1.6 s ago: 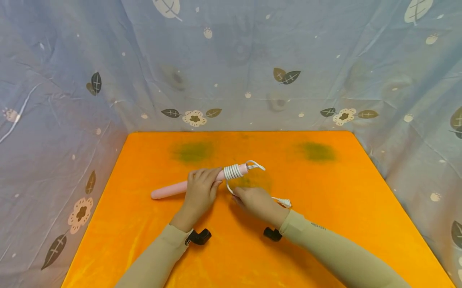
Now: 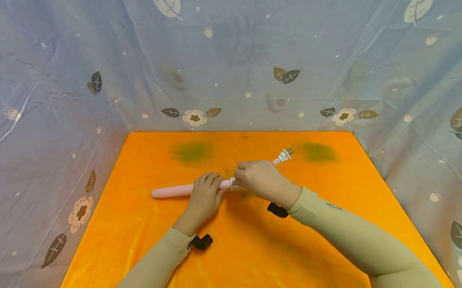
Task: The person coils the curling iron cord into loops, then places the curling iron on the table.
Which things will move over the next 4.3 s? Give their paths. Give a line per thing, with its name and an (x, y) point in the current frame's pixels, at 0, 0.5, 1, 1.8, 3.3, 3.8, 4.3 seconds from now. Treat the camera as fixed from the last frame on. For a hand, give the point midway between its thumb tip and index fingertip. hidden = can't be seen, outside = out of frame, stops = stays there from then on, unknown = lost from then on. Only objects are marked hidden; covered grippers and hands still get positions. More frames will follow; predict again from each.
left hand: (225, 185) (224, 185) (228, 190) (225, 192) (218, 175) (220, 178) (223, 183)
right hand: (240, 184) (241, 180) (238, 176) (245, 167) (233, 205) (241, 208) (235, 202)

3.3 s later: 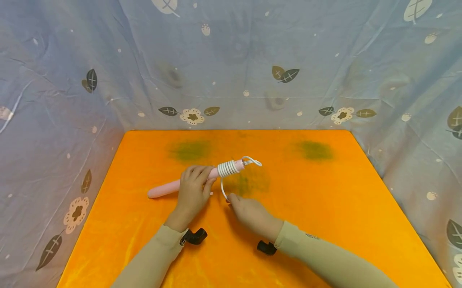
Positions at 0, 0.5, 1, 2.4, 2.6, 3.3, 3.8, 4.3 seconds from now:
pink curling iron with white cord: (198, 179) (199, 182) (200, 186) (206, 190) (205, 187) (204, 178) (203, 179) hidden
left hand: (216, 174) (218, 178) (221, 183) (225, 193) (224, 187) (225, 174) (225, 174) unknown
right hand: (231, 205) (239, 208) (233, 202) (235, 182) (232, 193) (230, 189) (230, 189) unknown

